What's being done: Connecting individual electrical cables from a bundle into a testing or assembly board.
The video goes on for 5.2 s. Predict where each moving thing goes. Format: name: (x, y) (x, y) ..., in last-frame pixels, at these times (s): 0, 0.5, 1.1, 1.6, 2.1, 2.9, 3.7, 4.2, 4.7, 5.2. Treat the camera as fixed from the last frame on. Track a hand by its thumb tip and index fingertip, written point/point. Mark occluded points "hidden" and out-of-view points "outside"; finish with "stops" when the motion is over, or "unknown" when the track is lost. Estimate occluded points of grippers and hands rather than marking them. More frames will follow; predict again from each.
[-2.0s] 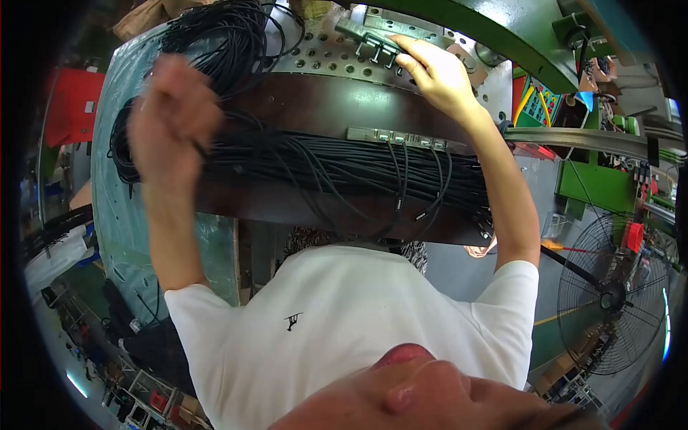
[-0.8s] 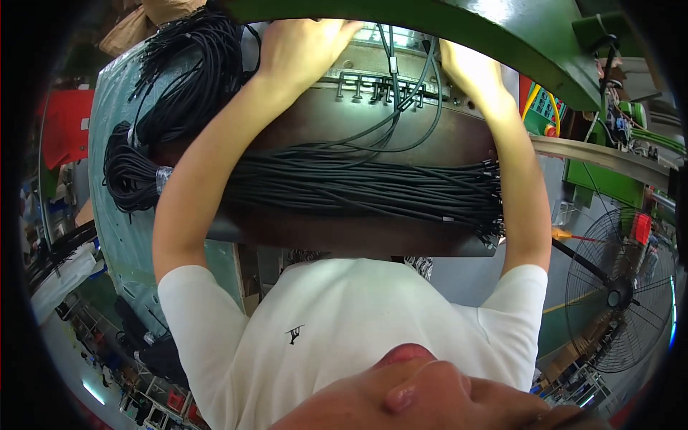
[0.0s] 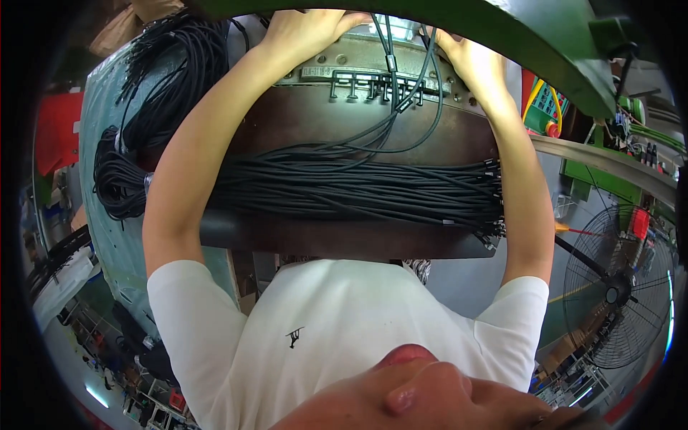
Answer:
left hand: (349, 14)/(336, 12) (271, 239)/(267, 224) (274, 216)/(268, 202) (271, 203)/(268, 202) (310, 241)/(311, 234) (337, 193)/(332, 190) (355, 173)/(352, 163) (330, 203)/(329, 181) (335, 192)/(333, 169) (338, 197)/(334, 169)
right hand: (431, 31)/(444, 25) (453, 243)/(468, 228) (452, 229)/(453, 222) (446, 208)/(456, 201) (415, 224)/(418, 220) (404, 253)/(405, 247) (443, 224)/(437, 223) unknown

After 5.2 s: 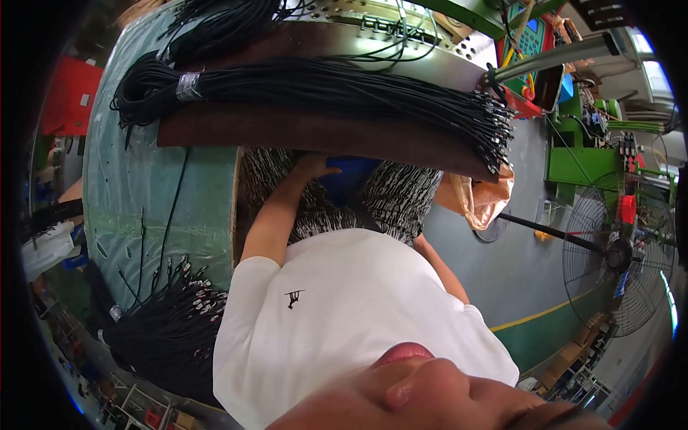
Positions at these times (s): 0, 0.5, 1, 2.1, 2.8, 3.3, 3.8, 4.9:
slotted metal fixture bar: (387, 24) (387, 24) (387, 24) (414, 64) (425, 57) (425, 57) (425, 57) (412, 73)
small bunch of black cables: hidden hidden hidden hidden hidden hidden (478, 129) (390, 106)
black branched plastic runner: (389, 29) (389, 29) (389, 29) (430, 34) hidden hidden hidden hidden
blue plastic stool: (348, 175) (353, 186) (361, 195) hidden hidden hidden hidden hidden
left hand: (339, 172)/(336, 147) (350, 168)/(348, 150) (376, 179)/(370, 161) (383, 58)/(377, 51) (307, 70)/(310, 57) (389, 103)/(371, 95) (487, 136)/(489, 146) (396, 93)/(410, 102)

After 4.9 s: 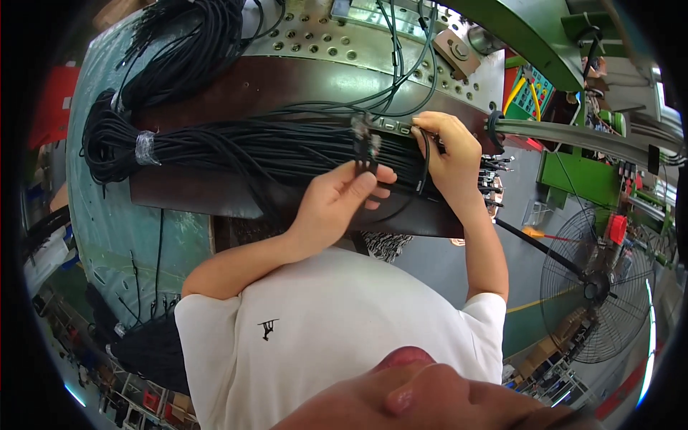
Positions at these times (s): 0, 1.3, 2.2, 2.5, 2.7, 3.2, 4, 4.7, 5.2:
slotted metal fixture bar: (396, 127) (391, 129) (407, 134) (404, 131) (407, 132) (419, 138) (426, 130) (425, 138) (425, 138)
small bunch of black cables: (385, 95) (385, 95) (385, 95) (385, 95) (385, 95) (385, 95) (385, 95) (395, 85) (404, 97)
small bunch of black cables: (363, 177) (373, 163) (381, 168) (396, 178) (400, 188) (401, 194) (398, 199) (394, 204) (394, 204)
left hand: (369, 171)/(387, 173) (371, 148)/(394, 158) (376, 125)/(405, 131) (388, 143)/(397, 165) (400, 145)/(403, 173) (389, 175)/(391, 163) (371, 136)/(378, 130) (382, 108)/(399, 86) (424, 56)/(434, 82)
right hand: (409, 133)/(413, 124) (410, 139)/(413, 130) (432, 146)/(434, 138) (432, 145)/(434, 138) (433, 145)/(435, 136) (466, 160)/(468, 150) (430, 147)/(439, 140) (457, 28)/(458, 24) (427, 41)/(426, 38)

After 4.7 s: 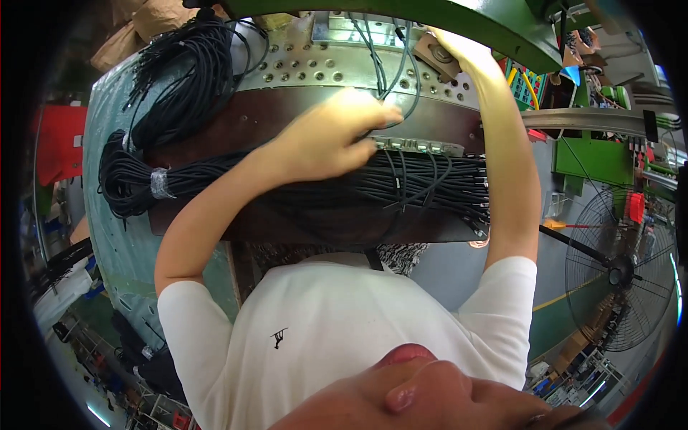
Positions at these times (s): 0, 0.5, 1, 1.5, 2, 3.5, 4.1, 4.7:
slotted metal fixture bar: (414, 146) (414, 146) (414, 146) (363, 29) hidden hidden hidden hidden
slotted metal fixture bar: hidden (366, 32) (378, 86) stops
small bunch of black cables: (383, 99) (395, 108) (205, 116) hidden hidden hidden hidden hidden
small bunch of black cables: (398, 210) (398, 210) (398, 210) (374, 123) (362, 120) (349, 126) stops
black branched plastic runner: hidden (367, 40) (373, 97) stops
left hand: (372, 124)/(386, 100) (403, 67)/(416, 91) (131, 79)/(153, 87) (391, 86)/(408, 118) (365, 24)/(354, 23) (266, 237)/(261, 224) (265, 223)/(263, 218) (385, 279)/(408, 217)
right hand: (438, 31)/(439, 27) (407, 51)/(407, 47) (408, 118)/(409, 97) (398, 34)/(399, 26) (416, 38)/(404, 22) (454, 231)/(466, 217) (437, 227)/(446, 214) (421, 155)/(431, 133)

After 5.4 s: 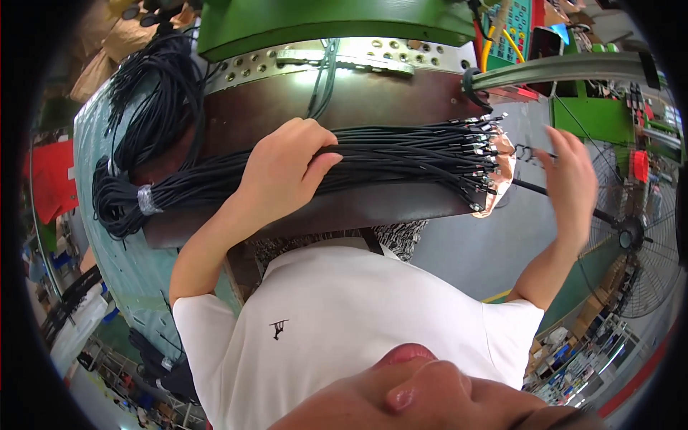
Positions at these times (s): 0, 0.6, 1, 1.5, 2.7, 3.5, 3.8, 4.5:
slotted metal fixture bar: (346, 62) (359, 81) (380, 118) (380, 118) (370, 115) (374, 114) (378, 115) (388, 116)
small bunch of black cables: (328, 148) (423, 212) (380, 174) (342, 175) (315, 191) (357, 184) (357, 174) (372, 182)
left hand: (337, 161)/(330, 143) (430, 216)/(434, 228) (387, 179)/(399, 180) (356, 175)/(369, 180) (319, 185)/(351, 170) (354, 180)/(368, 209) (365, 176)/(382, 188) (351, 151)/(377, 151)
right hand: (531, 146)/(537, 124) (385, 80)/(374, 63) (433, 151)/(427, 126) (390, 151)/(370, 132) (379, 121)/(380, 112) (386, 122)/(384, 112) (371, 142)/(359, 136) (407, 121)/(409, 116)

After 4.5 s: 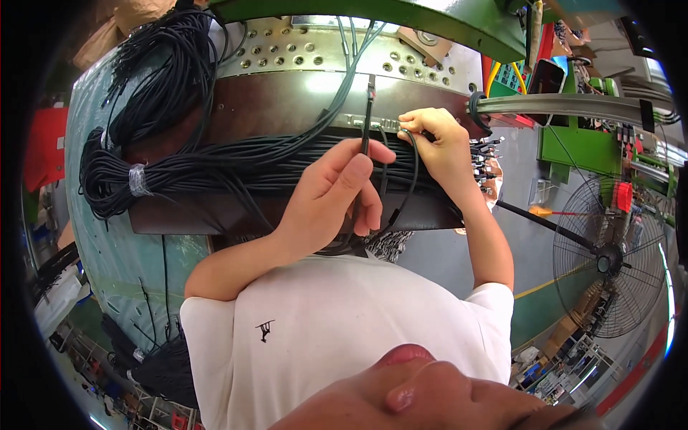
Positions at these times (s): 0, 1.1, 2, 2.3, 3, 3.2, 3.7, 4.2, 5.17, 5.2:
slotted metal fixture bar: hidden hidden (355, 41) (314, 50) (339, 72) stops
slotted metal fixture bar: (391, 126) (381, 126) (381, 126) (381, 126) (351, 17) hidden hidden hidden hidden hidden
small bunch of black cables: (331, 111) (352, 82) (231, 119) (106, 106) hidden hidden hidden hidden hidden hidden
small bunch of black cables: (376, 188) (380, 196) (380, 196) (380, 196) (368, 125) (347, 96) (342, 115) (354, 134) (361, 142) (361, 142)
black branched plastic runner: hidden hidden (370, 38) (312, 54) (339, 74) stops
left hand: (366, 156)/(386, 159) (368, 20)/(384, 38) (233, 72)/(228, 105) (69, 108)/(77, 111) (373, 94)/(396, 117) outside/(360, 11) outside/(359, 9) (329, 11)/(323, 3) (246, 226)/(242, 218) (246, 227)/(242, 218)
right hand: (409, 132)/(412, 128) (434, 94)/(426, 81) (395, 55)/(406, 58) (355, 61)/(371, 61) (378, 33)/(370, 21) (406, 12)/(404, 8) outside (382, 19)/(388, 13) (427, 226)/(438, 211) (426, 224)/(437, 210)

